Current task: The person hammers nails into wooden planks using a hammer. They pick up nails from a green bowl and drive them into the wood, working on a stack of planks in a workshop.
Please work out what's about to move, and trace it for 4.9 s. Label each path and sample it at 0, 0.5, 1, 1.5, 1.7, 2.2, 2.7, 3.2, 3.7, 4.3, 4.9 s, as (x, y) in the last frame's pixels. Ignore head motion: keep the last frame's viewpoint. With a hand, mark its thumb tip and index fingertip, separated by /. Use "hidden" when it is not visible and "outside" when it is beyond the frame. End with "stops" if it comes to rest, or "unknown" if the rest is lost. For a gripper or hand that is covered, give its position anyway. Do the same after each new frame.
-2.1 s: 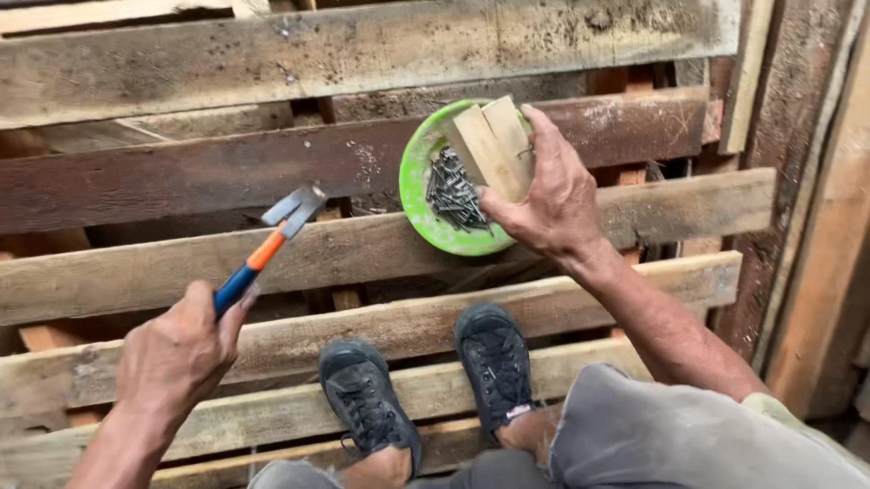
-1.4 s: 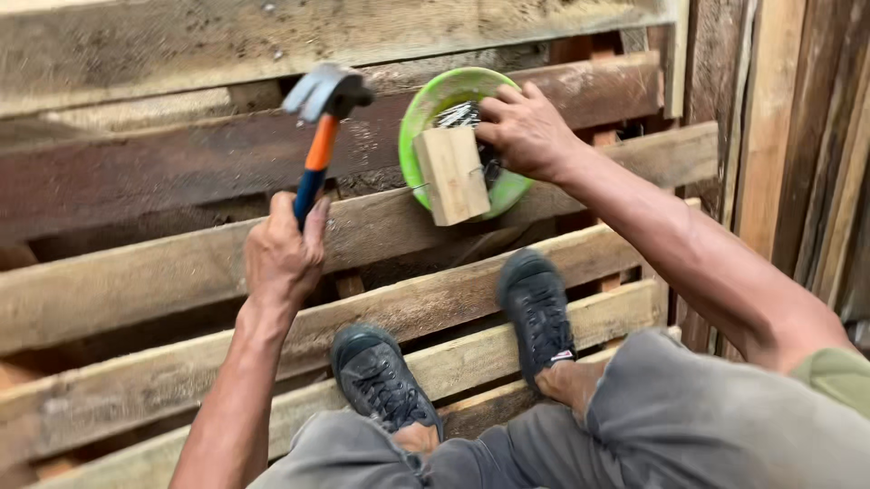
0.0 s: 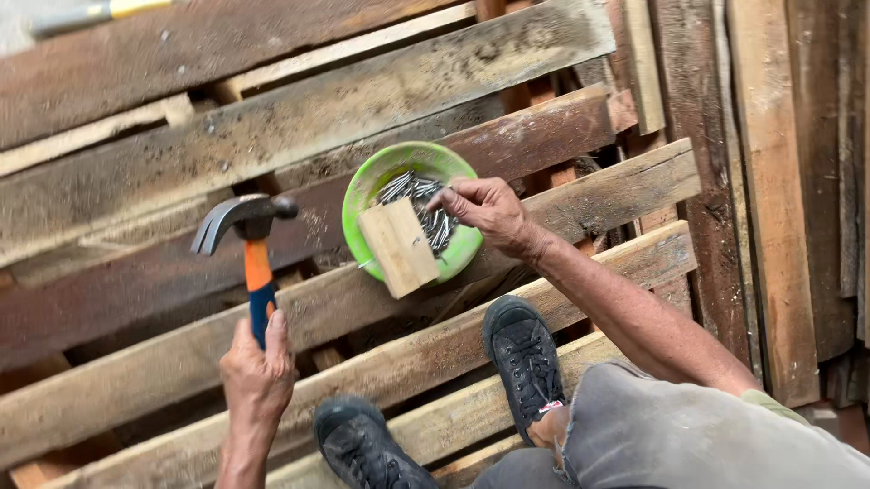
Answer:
claw hammer with orange and blue handle: (257, 265) (237, 111) (499, 12) (540, 5) outside outside outside outside (560, 34) (524, 38) (569, 47)
small bunch of steel nails: (438, 201) outside (536, 7) (538, 10) (535, 13) (612, 30) (611, 55) (602, 57) (602, 56) (563, 41) (554, 53)
left hand: (277, 316)/(279, 330) (242, 205)/(234, 195) (490, 95)/(467, 116) (519, 75)/(500, 87) (563, 29)/(534, 48) outside outside (584, 35)/(576, 13) (563, 97)/(542, 102) (527, 106)/(515, 117) (556, 119)/(531, 128)
right hand: (442, 195)/(427, 210) outside/(553, 24) outside/(534, 35) (525, 5)/(537, 38) (526, 13)/(519, 11) (618, 26)/(600, 40) (619, 55)/(605, 41) (614, 55)/(593, 57) (616, 49)/(587, 55) (551, 39)/(557, 26) (540, 49)/(546, 38)

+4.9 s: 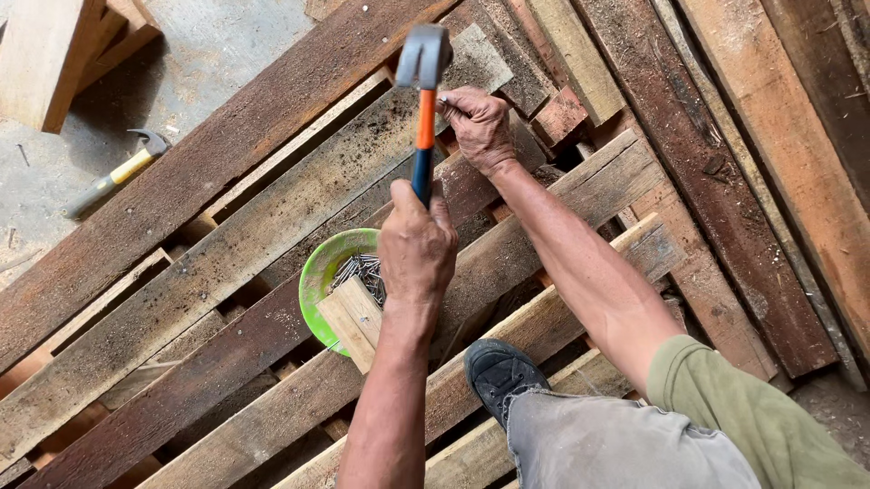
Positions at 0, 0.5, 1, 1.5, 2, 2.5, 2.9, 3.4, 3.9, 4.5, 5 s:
claw hammer with orange and blue handle: (426, 122) (436, 124) (443, 135) (460, 132) (446, 131) (420, 121) (433, 154) (435, 167) (467, 183) (469, 196) (467, 205)
small bunch of steel nails: (447, 102) (501, 89) (522, 93) (525, 98) (529, 101) (526, 102) (508, 108) (483, 152) (490, 142) hidden hidden
left hand: (438, 189)/(419, 204) (441, 189)/(428, 202) (453, 204)/(447, 206) (471, 190)/(453, 204) (462, 190)/(445, 206) (454, 184)/(437, 197) (456, 208)/(438, 204) (451, 234)/(439, 245) (486, 246)/(469, 244) (490, 251)/(464, 252) (508, 247)/(488, 224)
right hand: (433, 103)/(433, 93) (497, 98)/(503, 78) (527, 97)/(520, 80) (532, 115)/(527, 85) (529, 95)/(518, 96) (511, 98)/(511, 105) (504, 108)/(496, 104) (465, 155)/(465, 149) (477, 150)/(469, 126) (509, 130)/(500, 107) (514, 124)/(508, 105)

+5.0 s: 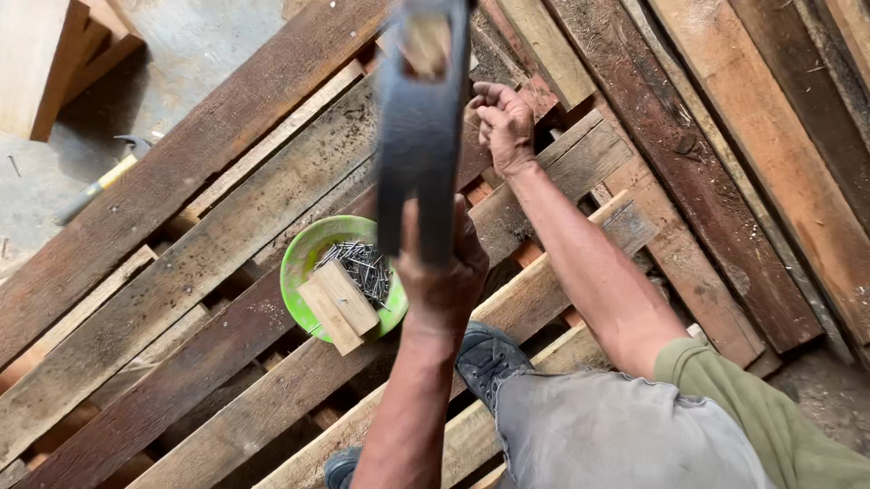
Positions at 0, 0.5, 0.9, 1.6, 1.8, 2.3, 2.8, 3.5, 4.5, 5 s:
claw hammer with orange and blue handle: (419, 170) (416, 175) (425, 181) (444, 192) (441, 183) (452, 208) (451, 211) (446, 210) (438, 198) (451, 186)
small bunch of steel nails: hidden hidden hidden hidden hidden hidden (363, 247) (338, 250) (472, 159) (490, 160)
left hand: (461, 208)/(441, 188) (460, 228)/(428, 213) (452, 222)/(439, 232) (458, 245)/(438, 249) (452, 239)/(438, 248) (460, 269)/(445, 277) (459, 271)/(447, 280) (446, 275)/(442, 286) (453, 253)/(440, 262) (463, 246)/(446, 245)
right hand: (481, 107)/(473, 89) (487, 109)/(478, 89) (486, 111)/(483, 88) (496, 106)/(492, 84) (481, 88)/(477, 88) (384, 244)/(372, 241) (356, 251)/(355, 250) (323, 248)/(329, 250) (457, 157)/(458, 160) (470, 169)/(475, 152)

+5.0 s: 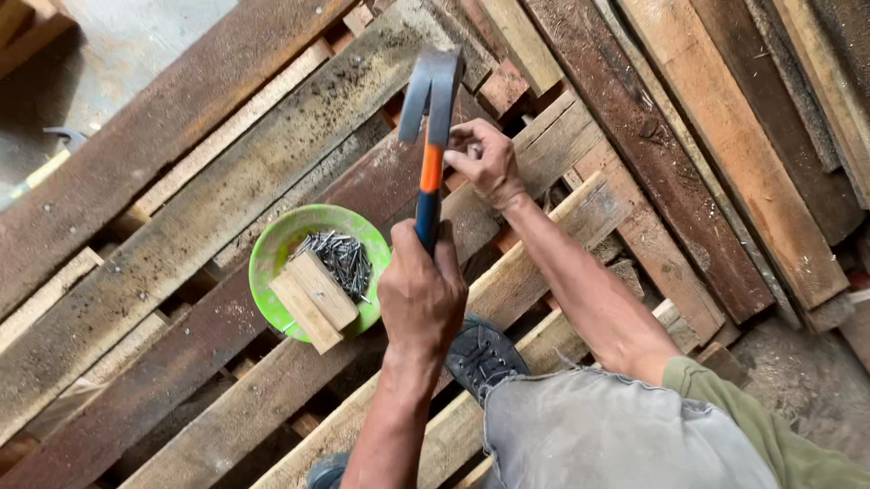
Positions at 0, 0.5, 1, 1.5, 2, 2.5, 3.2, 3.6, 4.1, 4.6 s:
claw hammer with orange and blue handle: (431, 168) (403, 159) (484, 177) (419, 161) (426, 171) (436, 184) (431, 189) (424, 187) (466, 208) (472, 230)
small bunch of steel nails: (465, 147) (500, 119) hidden hidden hidden hidden (519, 136) (489, 177) (499, 189) (518, 161)
left hand: (447, 231)/(428, 231) (428, 220)/(407, 222) (432, 213)/(429, 223) (425, 217)/(412, 237) (434, 224)/(418, 239) (446, 241)/(430, 246) (439, 240)/(423, 253) (435, 240)/(423, 256) (467, 263)/(445, 265) (473, 279)/(451, 277)
right hand: (445, 156)/(449, 139) (501, 129)/(500, 106) (533, 110)/(535, 101) (529, 112)/(532, 97) (530, 112)/(533, 100) (526, 115)/(534, 99) (513, 141)/(514, 132) (476, 181)/(476, 176) (477, 184)/(477, 184) (511, 170)/(499, 150)

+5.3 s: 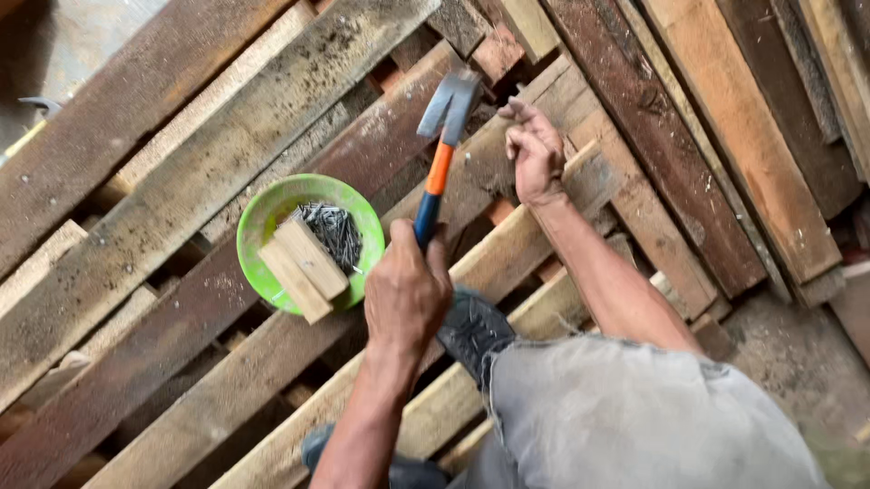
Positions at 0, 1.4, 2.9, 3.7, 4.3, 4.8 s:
claw hammer with orange and blue handle: (438, 171) (466, 210) (172, 323) (372, 405) (371, 403) (364, 404)
small bunch of steel nails: (517, 120) (527, 124) (439, 258) (361, 239) (319, 229) (328, 231)
left hand: (436, 242)/(420, 241) (467, 245)/(445, 247) (181, 363)/(157, 381) (383, 441)/(363, 451) (385, 434)/(363, 457) (381, 431)/(362, 451)
right hand: (511, 135)/(508, 102) (537, 104)/(527, 107) (430, 265)/(434, 247) (353, 230)/(341, 231) (318, 231)/(324, 237) (311, 216)/(307, 220)

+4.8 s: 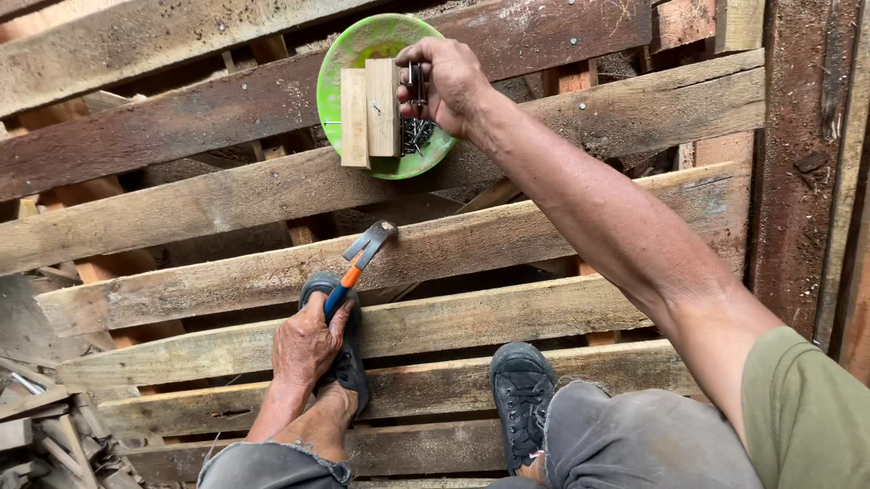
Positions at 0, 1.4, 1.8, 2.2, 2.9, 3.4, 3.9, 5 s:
claw hammer with orange and blue handle: (349, 277) (576, 139) (591, 159) (601, 159) (573, 154) (571, 155) (562, 151) (559, 184)
small bunch of steel nails: (415, 86) (622, 139) (616, 143) (619, 150) (668, 162) (714, 204) (710, 211) (648, 206)
left hand: (350, 308)/(324, 314) (544, 201)/(504, 198) (557, 211)/(525, 210) (556, 199)/(526, 211) (533, 202)/(509, 202) (542, 208)/(509, 212) (534, 205)/(506, 207) (536, 233)/(503, 239)
right hand: (408, 60)/(402, 62) (614, 131)/(606, 128) (606, 136)/(605, 133) (603, 139)/(600, 150) (681, 152)/(686, 134) (715, 187)/(708, 189) (706, 211)/(715, 190) (636, 204)/(629, 203)

